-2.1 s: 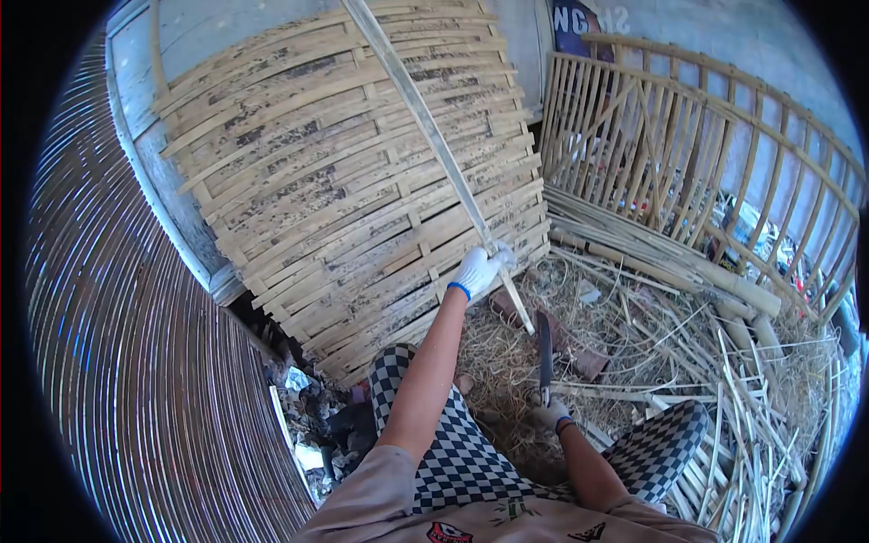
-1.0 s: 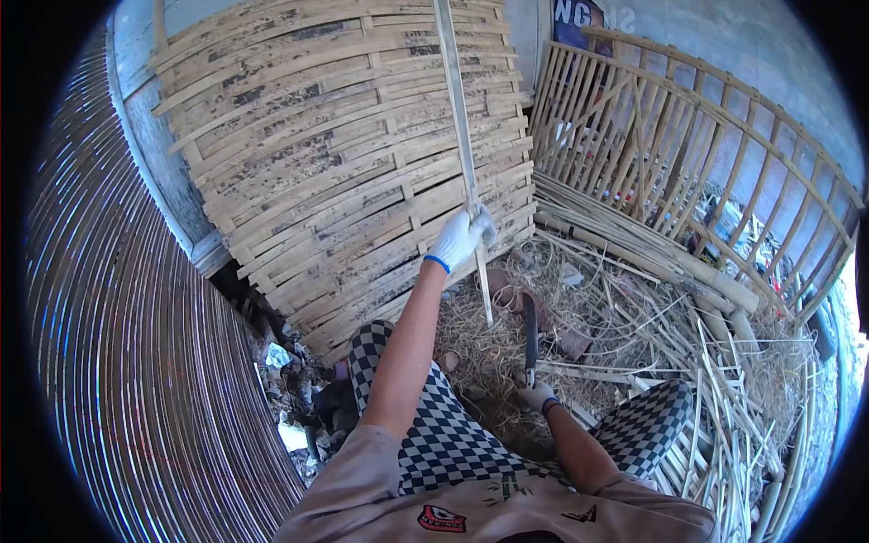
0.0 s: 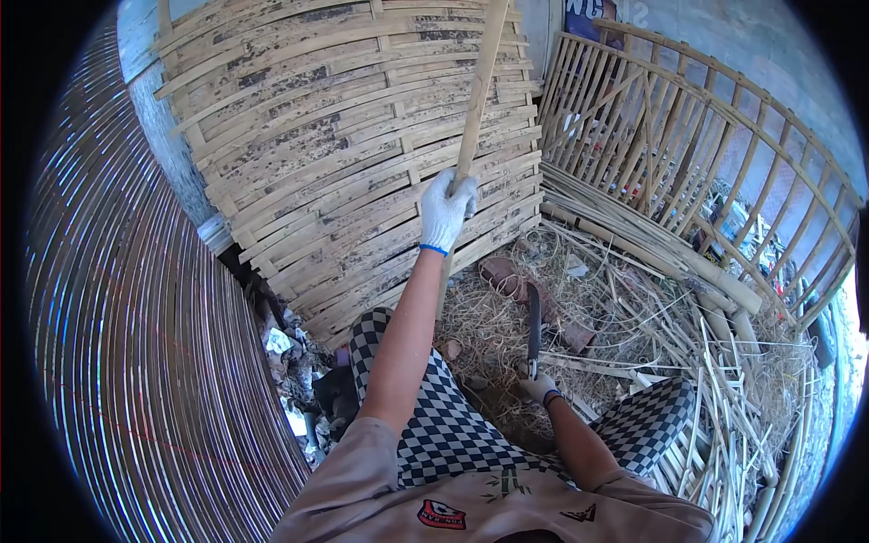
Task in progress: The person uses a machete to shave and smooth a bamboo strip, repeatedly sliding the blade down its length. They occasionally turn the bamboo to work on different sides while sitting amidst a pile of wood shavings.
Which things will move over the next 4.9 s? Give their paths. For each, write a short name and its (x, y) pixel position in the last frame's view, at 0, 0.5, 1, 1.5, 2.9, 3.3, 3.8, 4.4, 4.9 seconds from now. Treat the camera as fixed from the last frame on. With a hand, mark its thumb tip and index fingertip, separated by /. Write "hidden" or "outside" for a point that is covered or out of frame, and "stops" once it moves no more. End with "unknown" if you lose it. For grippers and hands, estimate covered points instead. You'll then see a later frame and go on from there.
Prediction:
long bamboo strip: (467, 149) (444, 159) (439, 157) (434, 163) (474, 180) (470, 197) (464, 203) (466, 204) (454, 202)
machete: (534, 334) (534, 331) (534, 333) (540, 325) (513, 261) (512, 269) (519, 287) (509, 275) (523, 317)
left hand: (472, 178)/(472, 183) (451, 169)/(462, 163) (448, 167)/(454, 155) (462, 170)/(464, 159) (481, 171)/(487, 198) (469, 178)/(474, 209) (452, 180)/(467, 205) (449, 172)/(467, 205) (439, 167)/(451, 197)
right hand: (521, 383)/(527, 383) (520, 382)/(526, 383) (520, 381)/(526, 385) (532, 356)/(545, 357) (514, 316)/(522, 307) (510, 319)/(517, 314) (512, 328)/(519, 323) (511, 326)/(517, 322) (516, 355)/(523, 351)

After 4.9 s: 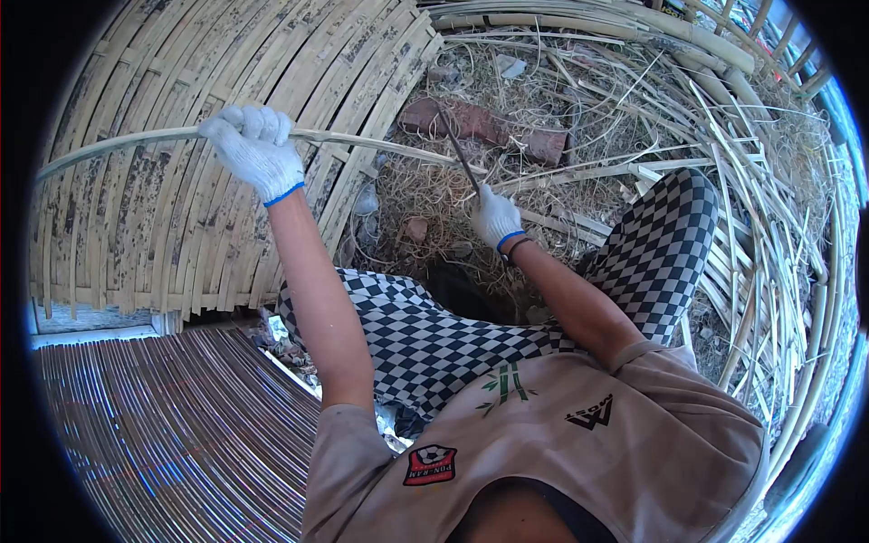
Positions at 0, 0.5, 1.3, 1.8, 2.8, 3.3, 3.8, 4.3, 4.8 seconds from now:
long bamboo strip: (244, 132) (243, 167) (204, 157) (219, 156) (225, 162) (235, 144) (195, 156) (152, 181) (221, 123)
machete: (463, 160) (499, 192) (431, 156) (346, 155) (417, 149) (432, 154) (484, 193) (477, 151) (495, 106)
left hand: (195, 123)/(239, 129) (169, 176)/(217, 166) (162, 186)/(228, 154) (163, 188)/(232, 164) (163, 193)/(226, 169) (166, 177)/(232, 154) (138, 186)/(205, 160) (96, 242)/(161, 187) (164, 161)/(236, 128)
right hand: (478, 206)/(485, 197) (507, 223)/(512, 216) (453, 200)/(461, 194) (403, 206)/(409, 197) (438, 199)/(446, 188) (456, 199)/(462, 192) (500, 223)/(502, 219) (487, 187)/(494, 185) (506, 153)/(513, 151)

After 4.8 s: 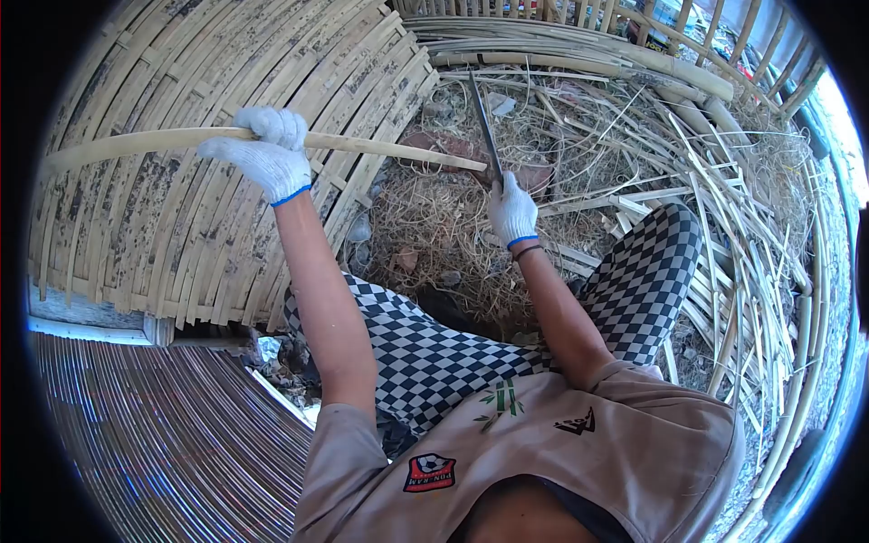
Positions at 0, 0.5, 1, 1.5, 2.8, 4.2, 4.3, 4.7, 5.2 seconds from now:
long bamboo strip: (247, 134) (249, 130) (250, 133) (262, 124) (298, 143) (267, 154) (268, 151) (241, 171) (251, 130)
machete: (489, 143) (492, 180) (490, 178) (502, 207) (502, 212) (501, 171) (499, 172) (464, 176) (501, 184)
left hand: (189, 161)/(260, 142) (190, 156)/(263, 139) (190, 161)/(264, 143) (297, 106)/(309, 115) (313, 139)/(309, 123) (466, 234)/(444, 190) (436, 181)/(420, 132) (192, 155)/(259, 174) (235, 102)/(282, 132)
right hand: (497, 186)/(504, 185) (498, 211)/(506, 208) (497, 212)/(504, 210) (498, 227)/(503, 228) (493, 224)/(502, 236) (506, 159)/(506, 176) (505, 159)/(503, 174) (468, 171)/(460, 191) (496, 205)/(499, 206)

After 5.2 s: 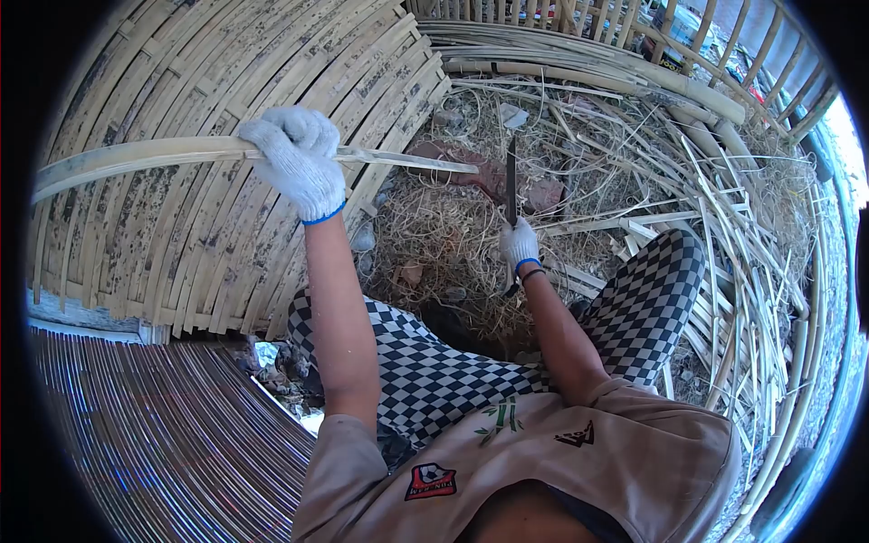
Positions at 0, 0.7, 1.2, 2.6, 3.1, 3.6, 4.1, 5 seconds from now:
long bamboo strip: (255, 147) (284, 126) (303, 101) (305, 96) (306, 96) (304, 95) (303, 99) (300, 102)
machete: (512, 201) (503, 159) (497, 135) (499, 142) (492, 172) (501, 177) (500, 152) (492, 164)
left hand: (238, 114)/(290, 149) (248, 97)/(301, 128) (263, 71)/(307, 96) (281, 62)/(309, 85) (271, 69)/(305, 99) (283, 62)/(311, 98) (271, 64)/(305, 103) (265, 67)/(303, 106)
right hand: (505, 223)/(509, 223) (505, 192)/(511, 195) (498, 176)/(504, 178) (498, 180)/(504, 184) (497, 186)/(503, 188) (500, 195)/(508, 199) (501, 180)/(508, 185) (497, 184)/(504, 190)

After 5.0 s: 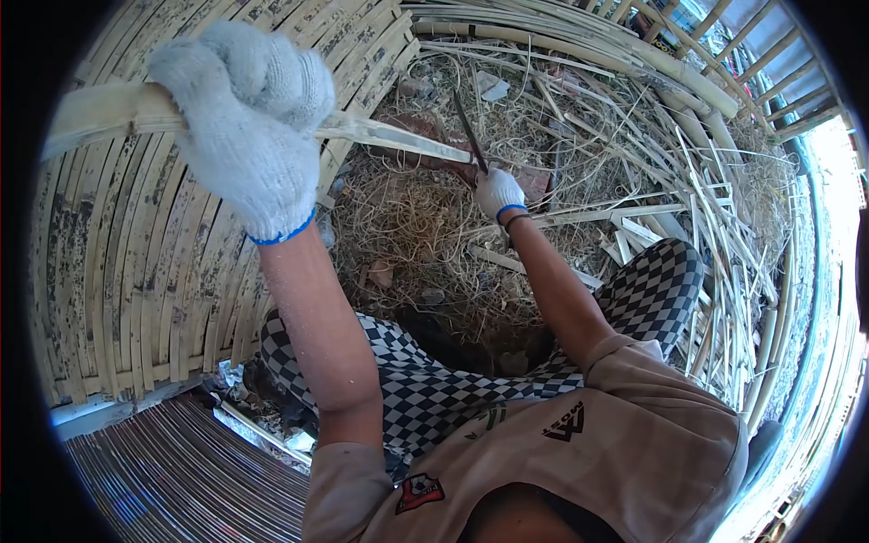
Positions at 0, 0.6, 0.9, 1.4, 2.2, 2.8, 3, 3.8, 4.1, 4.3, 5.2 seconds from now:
long bamboo strip: (231, 114) (224, 115) (225, 113) (216, 122) (218, 125) (271, 65) (160, 131) (234, 126) (263, 91) (278, 56) (495, 43)
machete: (474, 144) (480, 152) (476, 157) (487, 129) (486, 139) (485, 193) (489, 207) (484, 220) stops
left hand: (159, 56)/(238, 118) (158, 63)/(222, 124) (159, 58)/(230, 118) (139, 89)/(219, 130) (150, 84)/(223, 136) (344, 58)/(362, 58) (157, 105)/(212, 61) (199, 174)/(177, 80) (223, 160)/(242, 69) (241, 102)/(277, 57) (538, 124)/(513, 123)
right hand: (481, 170)/(487, 174) (479, 176)/(487, 180) (480, 179)/(486, 185) (488, 168)/(492, 176) (487, 174)/(493, 184) (484, 225)/(502, 218) (485, 234)/(513, 196) (463, 314)/(480, 314) (462, 307)/(473, 303) (478, 262)/(484, 267) (526, 287)/(535, 279)

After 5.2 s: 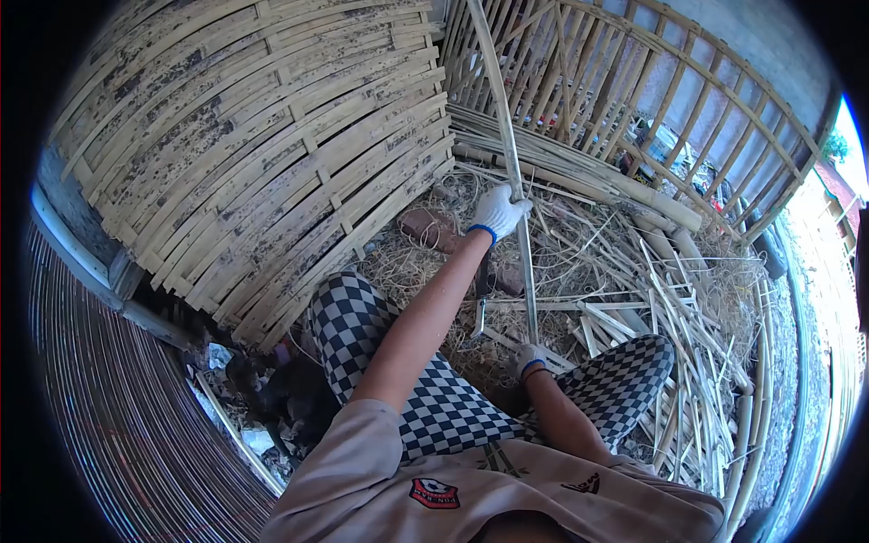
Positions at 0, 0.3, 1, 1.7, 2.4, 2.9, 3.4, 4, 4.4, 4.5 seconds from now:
long bamboo strip: (512, 160) (544, 150) hidden hidden hidden hidden hidden hidden hidden hidden
bunch of bamboo offcuts: hidden hidden hidden hidden (624, 322) (651, 294) (745, 310) (758, 336) (825, 340) (838, 327)
left hand: (528, 205)/(514, 205) (555, 211)/(544, 198) (507, 205)/(497, 206) (496, 207)/(494, 204) (492, 223)/(491, 222) (501, 219)/(500, 219) (500, 221)/(498, 221) (486, 198)/(487, 197) (468, 188)/(471, 190) (468, 189)/(470, 190)
right hand: (506, 359)/(515, 355) (523, 342)/(526, 345) (631, 260)/(640, 260) (611, 329)/(616, 317) (611, 325)/(615, 322) (633, 277)/(636, 275) (757, 246)/(756, 261) unknown

